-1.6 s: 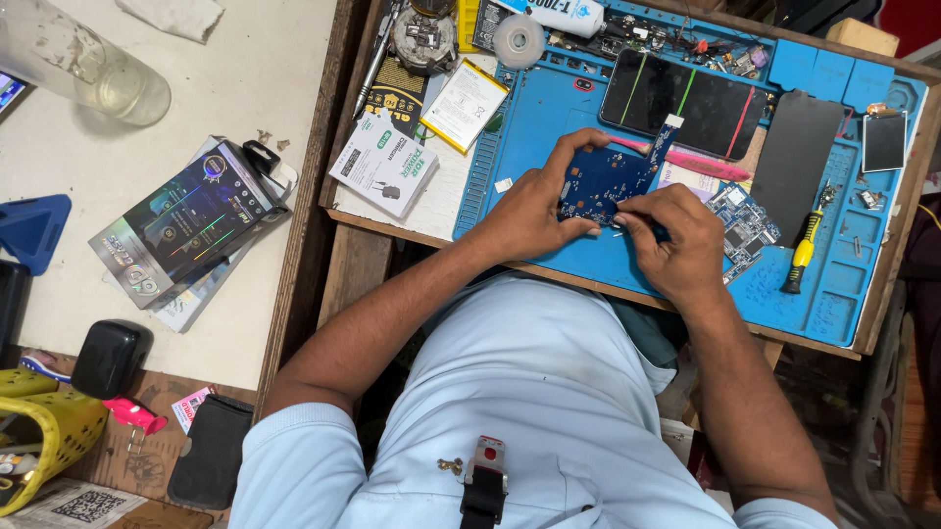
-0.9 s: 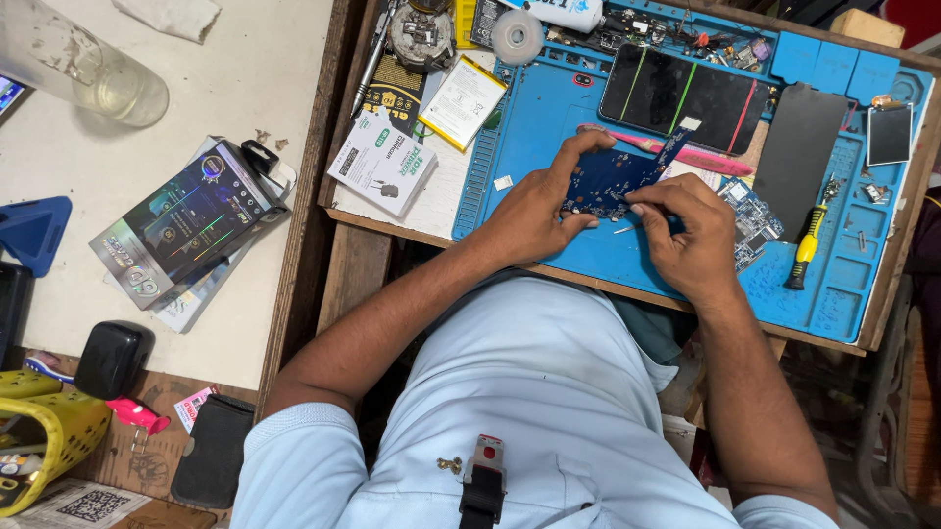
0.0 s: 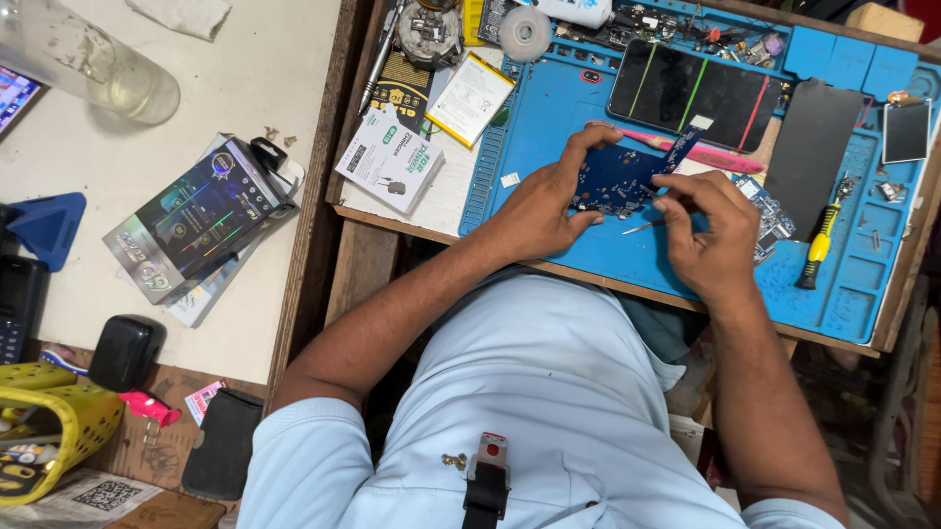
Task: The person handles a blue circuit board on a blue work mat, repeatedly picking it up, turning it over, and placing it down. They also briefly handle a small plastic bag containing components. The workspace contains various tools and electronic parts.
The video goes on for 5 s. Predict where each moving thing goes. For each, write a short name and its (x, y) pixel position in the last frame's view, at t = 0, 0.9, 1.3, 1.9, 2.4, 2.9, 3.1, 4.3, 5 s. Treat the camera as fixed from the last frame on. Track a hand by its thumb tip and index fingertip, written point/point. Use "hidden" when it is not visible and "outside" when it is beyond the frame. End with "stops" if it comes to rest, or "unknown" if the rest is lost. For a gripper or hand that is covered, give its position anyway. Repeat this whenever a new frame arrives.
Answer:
dark blue circuit board with narrow arm: (619, 179) (617, 176) (616, 178) (616, 178) (616, 178) (614, 174) (613, 173) (600, 173) (601, 167)
left hand: (604, 221)/(609, 127) (600, 218)/(607, 124) (601, 219)/(605, 127) (604, 221)/(605, 129) (604, 220)/(607, 128) (601, 215)/(601, 122) (599, 218)/(605, 123) (583, 219)/(590, 127) (586, 217)/(594, 122)
right hand: (657, 197)/(656, 180) (616, 225)/(616, 213) (615, 223)/(617, 211) (616, 224)/(618, 212) (617, 223)/(619, 213) (613, 215)/(614, 203) (619, 223)/(619, 208) (624, 200)/(632, 207) (629, 203)/(617, 203)

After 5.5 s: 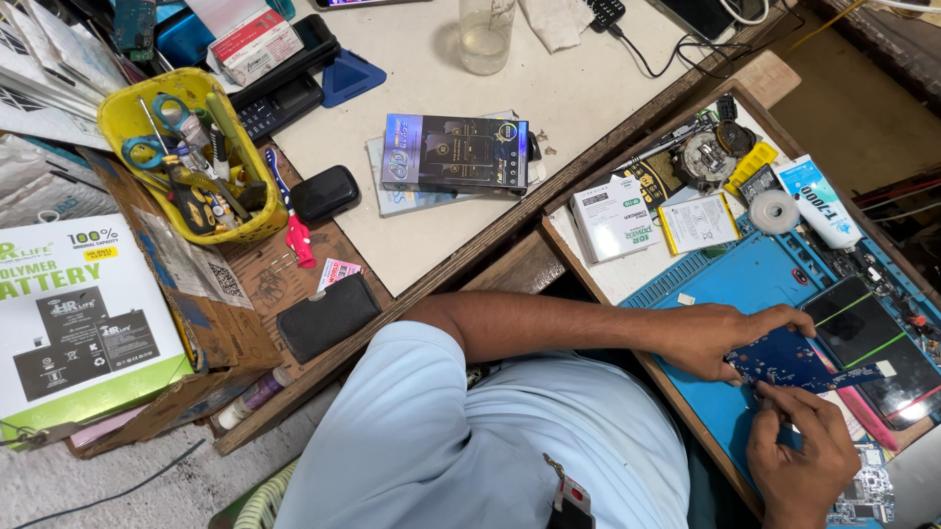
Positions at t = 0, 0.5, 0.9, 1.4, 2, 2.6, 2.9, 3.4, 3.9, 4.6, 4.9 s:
dark blue circuit board with narrow arm: (781, 361) (781, 361) (782, 362) (776, 354) (779, 354) (780, 354) (783, 357) (810, 357) (813, 369) (796, 381) (793, 382)
left hand: (737, 387)/(811, 327) (739, 385)/(810, 326) (738, 390)/(808, 327) (741, 388)/(796, 317) (751, 394)/(794, 315) (749, 403)/(793, 320) (751, 394)/(799, 320) (756, 384)/(812, 308) (764, 385)/(809, 321) (758, 377)/(781, 359) (756, 377)/(775, 366)
right hand: (771, 403)/(766, 394) (752, 397)/(766, 393) (754, 397)/(768, 393) (756, 402)/(772, 394) (762, 406)/(782, 401) (762, 403)/(771, 400) (759, 400)/(774, 401) (839, 415)/(829, 414) (812, 415)/(800, 423) (789, 414)/(801, 407) (786, 408)/(799, 408)

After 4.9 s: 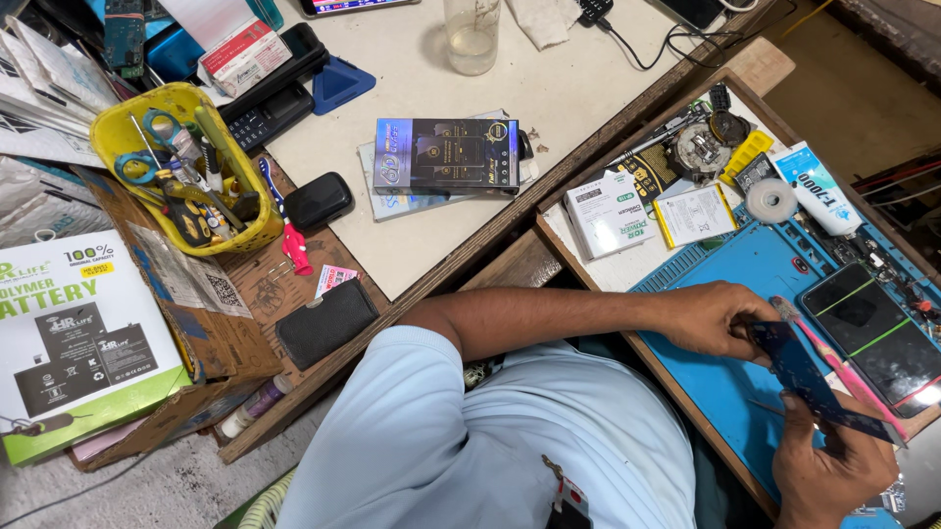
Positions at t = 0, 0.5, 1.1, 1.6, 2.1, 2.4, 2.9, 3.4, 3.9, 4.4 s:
dark blue circuit board with narrow arm: (797, 367) (827, 356) (794, 360) (807, 360) (809, 362) (812, 359) (824, 357) (827, 362) (826, 359) (816, 360)
left hand: (759, 364)/(778, 352) (767, 365)/(813, 309) (752, 382)/(824, 307) (777, 392)/(839, 329) (762, 382)/(817, 316) (773, 386)/(831, 316) (774, 379)/(787, 359) (771, 372)/(826, 317) (776, 371)/(850, 305) (771, 372)/(840, 317)
right hand: (790, 395)/(804, 393) (833, 404)/(824, 424) (806, 397)/(803, 395) (817, 399)/(824, 405) (831, 402)/(834, 404) (833, 401)/(824, 403) (829, 403)/(819, 405) (833, 400)/(828, 401) (834, 397)/(829, 398) (825, 395)/(824, 399)

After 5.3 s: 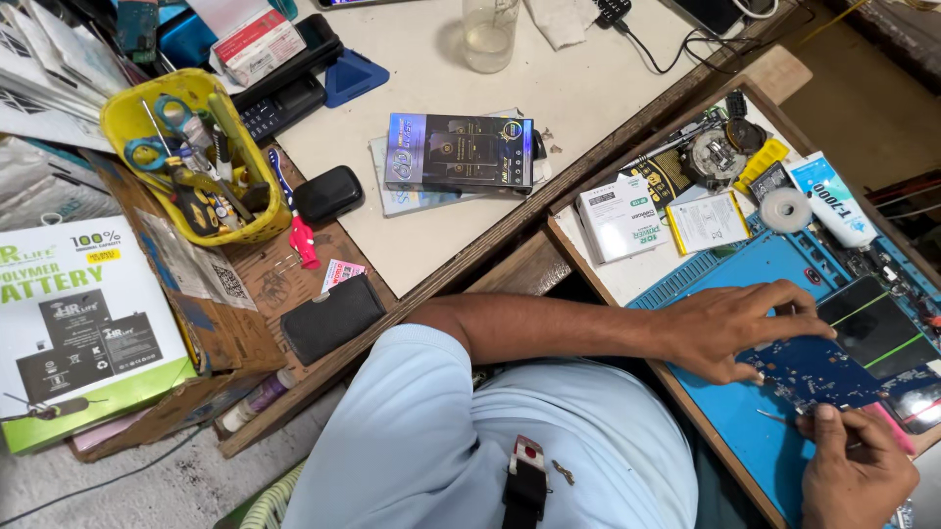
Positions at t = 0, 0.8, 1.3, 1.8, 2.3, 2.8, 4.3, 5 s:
dark blue circuit board with narrow arm: (812, 372) (807, 373) (827, 383) (827, 387) (833, 386) hidden (805, 377) (807, 374)
left hand: (751, 383)/(835, 336) (753, 389)/(822, 330) (772, 389)/(844, 336) (773, 394)/(845, 342) (772, 395)/(850, 334) (762, 396)/(835, 331) (749, 396)/(814, 336) (748, 391)/(813, 331)
right hand: (823, 419)/(815, 420) (820, 416)/(816, 424) (834, 419)/(834, 427) (837, 423)/(834, 430) (843, 419)/(839, 424) (832, 425)/(827, 435) (829, 419)/(821, 422) (826, 414)/(819, 419)

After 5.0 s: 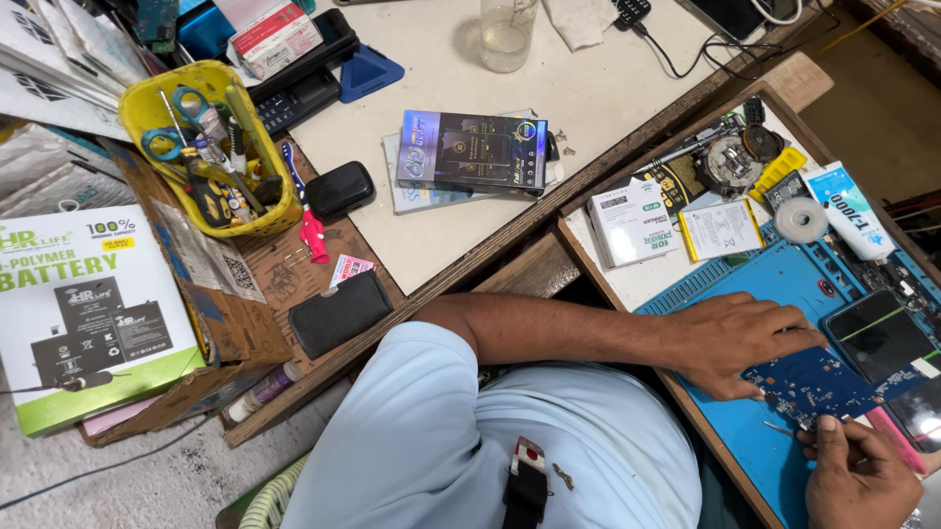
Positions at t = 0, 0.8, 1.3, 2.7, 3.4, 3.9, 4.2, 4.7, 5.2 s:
left hand: (754, 399)/(822, 342) (754, 397)/(823, 340) (755, 395)/(827, 341) (761, 396)/(842, 336) (760, 403)/(836, 335) (759, 400)/(835, 337) (759, 397)/(836, 338) (761, 398)/(832, 337) (771, 405)/(830, 333)
right hand: (829, 427)/(820, 431) (827, 422)/(823, 432) (829, 420)/(825, 429) (833, 426)/(826, 429) (842, 430)/(833, 432) (838, 429)/(830, 431) (835, 429)/(828, 431) (837, 430)/(832, 435) (853, 434)/(839, 436)

